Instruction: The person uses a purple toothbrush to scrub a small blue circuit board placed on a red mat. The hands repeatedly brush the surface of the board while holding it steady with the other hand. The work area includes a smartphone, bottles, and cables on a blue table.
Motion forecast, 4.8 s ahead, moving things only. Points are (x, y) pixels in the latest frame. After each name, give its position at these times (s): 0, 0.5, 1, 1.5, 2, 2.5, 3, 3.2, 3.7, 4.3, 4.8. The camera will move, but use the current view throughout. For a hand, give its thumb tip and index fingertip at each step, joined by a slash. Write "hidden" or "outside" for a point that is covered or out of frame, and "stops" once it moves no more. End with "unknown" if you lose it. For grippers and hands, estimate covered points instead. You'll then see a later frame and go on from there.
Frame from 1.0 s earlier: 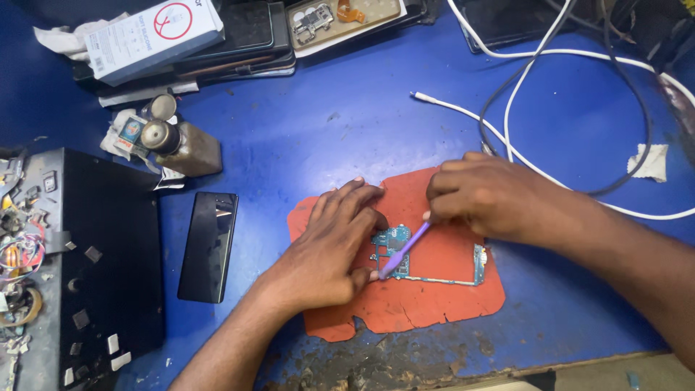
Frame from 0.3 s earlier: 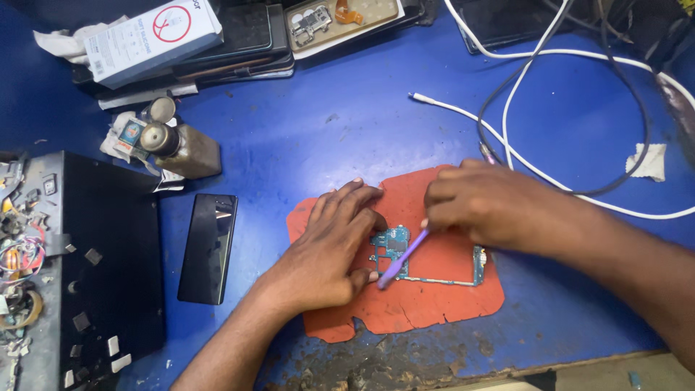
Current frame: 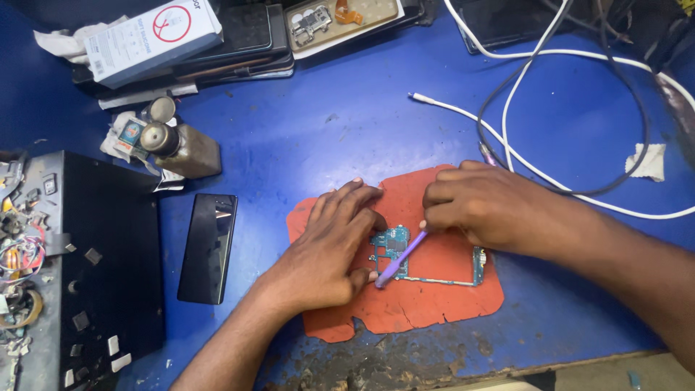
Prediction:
purple toothbrush: (404, 255) (419, 217) (404, 255) (418, 217) (403, 259) (420, 215) (406, 253) (410, 228) (415, 228) (410, 243) (410, 236)
right hand: (467, 219)/(435, 219) (459, 197)/(443, 198) (467, 220)/(435, 217) (458, 195)/(444, 198) (462, 219)/(434, 219) (459, 194)/(445, 196) (465, 220)/(439, 218) (462, 211)/(440, 204) (461, 212)/(444, 210) (474, 217)/(448, 215) (475, 216)/(449, 209)

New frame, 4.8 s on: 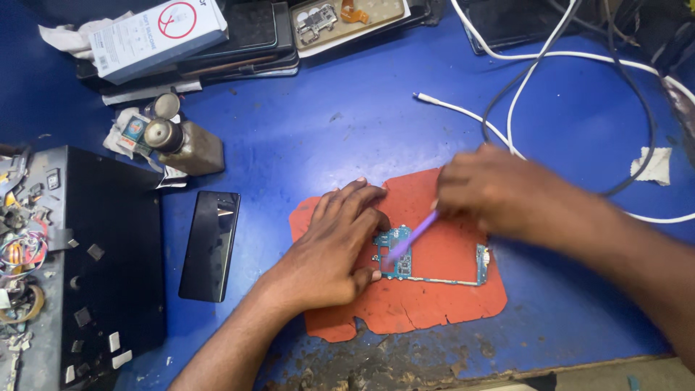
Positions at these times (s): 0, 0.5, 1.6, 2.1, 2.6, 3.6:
purple toothbrush: (414, 236) (420, 223) (410, 245) (424, 216) (415, 257) (412, 253)
right hand: (479, 217)/(453, 210) (459, 206)/(446, 203) (462, 222)/(452, 212) (464, 196)/(454, 197) (471, 217)/(446, 218) (472, 222)/(450, 221)

